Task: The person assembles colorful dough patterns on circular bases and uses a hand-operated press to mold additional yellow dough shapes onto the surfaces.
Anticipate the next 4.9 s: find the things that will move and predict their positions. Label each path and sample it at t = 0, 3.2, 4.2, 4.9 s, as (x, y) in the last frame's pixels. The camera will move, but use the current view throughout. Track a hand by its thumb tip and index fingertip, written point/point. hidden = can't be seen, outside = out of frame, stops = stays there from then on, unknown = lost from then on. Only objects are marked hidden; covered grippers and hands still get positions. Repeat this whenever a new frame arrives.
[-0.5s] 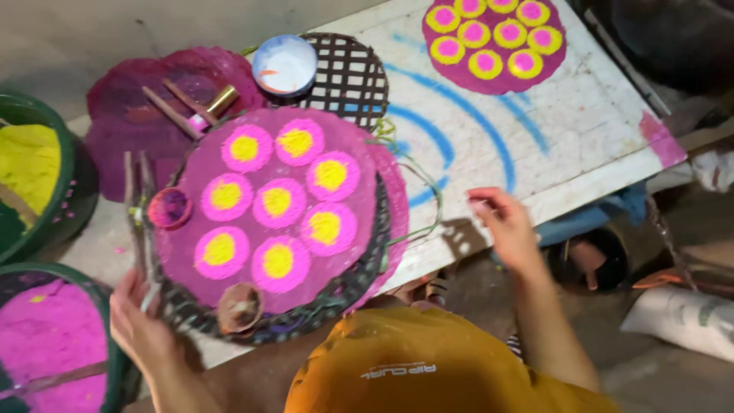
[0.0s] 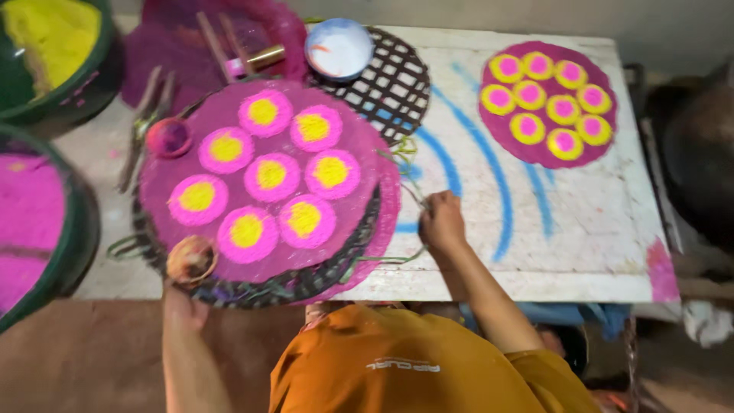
stack of woven trays with pink-rimmed dough rounds: (266, 186) outside outside outside
woven tray stacked with plain pink sheets: (384, 218) (384, 218) (384, 218) (360, 193)
left hand: (178, 262)/(193, 247) outside (490, 219)/(465, 213) (339, 261)/(317, 249)
right hand: (424, 212)/(427, 203) outside outside (463, 217)/(451, 210)

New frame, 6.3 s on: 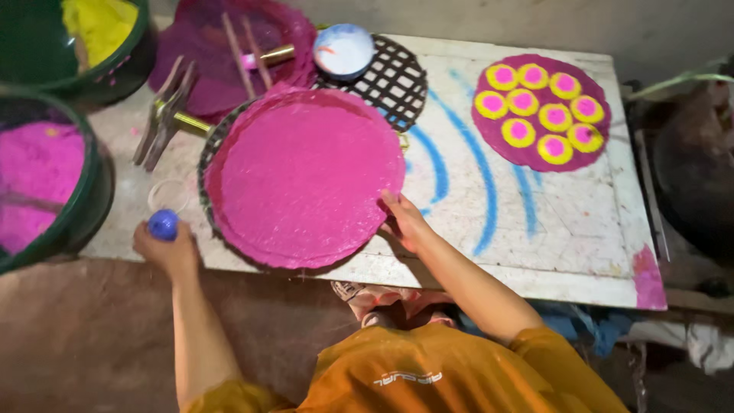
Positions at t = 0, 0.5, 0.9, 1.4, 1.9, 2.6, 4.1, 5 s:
pink sheet with yellow-rimmed dough rounds: (540, 111) (540, 111) (540, 111) (540, 111) (540, 111) (540, 111) (533, 115) (482, 189)
round black lattice rack: (381, 83) (381, 83) (381, 83) (381, 83) (381, 83) (391, 95) (433, 198) (416, 211)
small blue spacer cup: (163, 225) (535, 248) outside outside hidden hidden hidden hidden
left hand: (184, 218)/(145, 215) (493, 227)/(506, 232) (556, 224)/(549, 210) (517, 219)/(508, 207) (465, 196)/(457, 185) (416, 144)/(413, 136) (399, 255)/(375, 241) (473, 289)/(458, 262)
right hand: (383, 193)/(387, 192) (551, 240)/(547, 223) outside outside outside (439, 123)/(430, 121) (513, 171)/(515, 168) (434, 227)/(435, 222)

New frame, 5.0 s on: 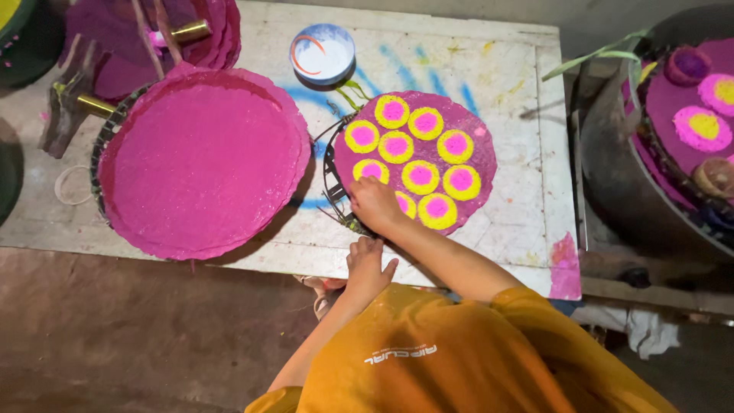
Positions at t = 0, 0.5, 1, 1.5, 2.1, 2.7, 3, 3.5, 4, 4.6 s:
pink sheet with yellow-rimmed dough rounds: (413, 163) (418, 165) (420, 170) (436, 178) (460, 210) (702, 81) outside outside outside outside
round black lattice rack: (336, 184) (352, 211) (385, 231) (403, 245) (371, 223) (624, 230) outside (718, 173) (693, 195) (693, 195)
small blue and white bowl: (322, 55) (322, 55) (322, 55) (322, 55) (341, 85) (342, 72) (346, 74) (336, 82) stops
left hand: (395, 264)/(382, 236) (347, 204)/(339, 188) (346, 179)/(344, 164) (354, 182)/(338, 168) (331, 97)/(332, 99) (330, 54)/(326, 48) (375, 80)/(374, 73) (394, 128)/(395, 122) (373, 163)/(374, 154) (381, 224)/(383, 214)
right hand: (355, 201)/(356, 195) (502, 181)/(518, 166) (492, 204)/(488, 199) (510, 210)/(508, 190) (523, 259)/(524, 229) outside outside outside outside outside

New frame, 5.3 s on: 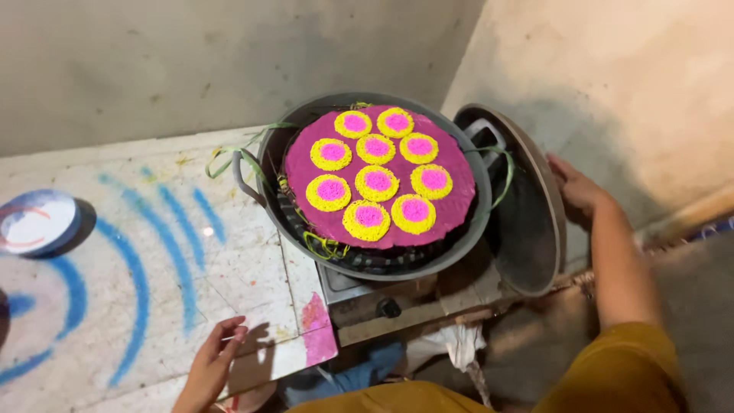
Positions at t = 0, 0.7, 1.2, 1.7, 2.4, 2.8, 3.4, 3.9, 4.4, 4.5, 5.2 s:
large metal pot lid: (522, 197) (455, 187) (395, 177) (375, 192) (367, 197) (349, 207) hidden hidden hidden hidden hidden
left hand: (240, 336)/(242, 321) (213, 349)/(209, 331) (290, 262)/(259, 227) (311, 264)/(281, 230) (304, 265)/(277, 232) (233, 331)/(210, 308) outside outside outside outside outside

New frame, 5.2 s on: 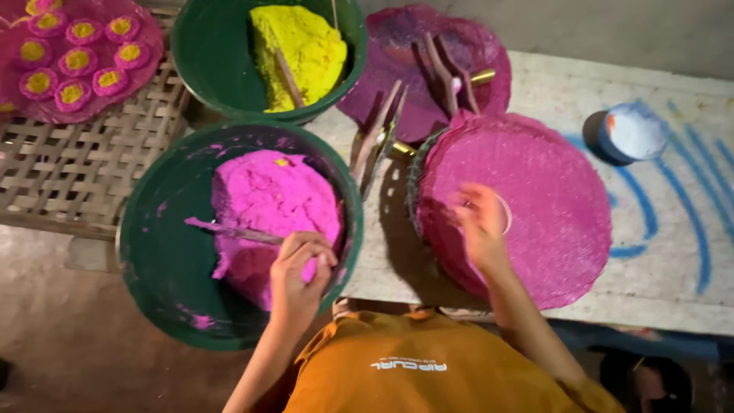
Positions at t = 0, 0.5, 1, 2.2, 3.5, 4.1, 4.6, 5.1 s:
thin white ring: (491, 215) (464, 200) stops
wooden dough press with brass barrel: (381, 138) (381, 129) (425, 104) (655, 191) (530, 333) (417, 197) (191, 177) (171, 75)
wooden spatula with yellow dough: (288, 76) (288, 76) (288, 76) (288, 76) (288, 76) (288, 76) (288, 76) (279, 46)
left hand: (328, 258)/(332, 259) (257, 287)/(271, 299) (375, 275)/(376, 260) (462, 174)/(448, 149) (487, 317)/(486, 295) (434, 232)/(435, 224) (230, 178)/(226, 172) (199, 77)/(184, 66)
right hand: (460, 212)/(464, 194) (351, 164)/(398, 137) (444, 152)/(422, 143) (682, 253)/(607, 231) (690, 339)/(653, 318) (554, 85)/(553, 40) (313, 69)/(308, 54) (299, 52)/(294, 52)

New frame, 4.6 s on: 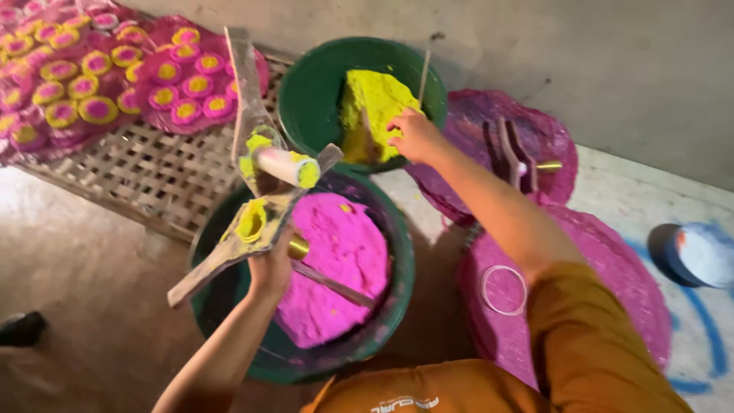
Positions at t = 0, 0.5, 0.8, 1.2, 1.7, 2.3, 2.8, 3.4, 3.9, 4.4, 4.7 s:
wooden dough press with brass barrel: (257, 218) (263, 115) (273, 107) (263, 109) (324, 171) (299, 146) (309, 150) (271, 117) (269, 129) (393, 198) (470, 224)
wooden spatula with yellow dough: (368, 132) (360, 110) (355, 141) (352, 155) (324, 171) (319, 167) (341, 173) (360, 178) (354, 139) stops
left hand: (290, 226)/(287, 219) (285, 122)/(275, 109) (292, 111)/(274, 95) (284, 109)/(267, 92) (337, 190)/(340, 166) (316, 152)/(303, 124) (326, 159)/(311, 127) (291, 127)/(277, 111) (292, 132)/(270, 99) (402, 212)/(398, 175) (492, 241)/(492, 215)
right hand: (388, 142)/(388, 129) (377, 120)/(372, 118) (372, 155)/(354, 145) (374, 156)/(362, 152) (338, 185)/(336, 173) (335, 200)/(326, 174) (360, 205)/(352, 180) (383, 196)/(374, 181) (360, 176)/(359, 167) (423, 223)/(401, 195) (540, 291)/(535, 239)

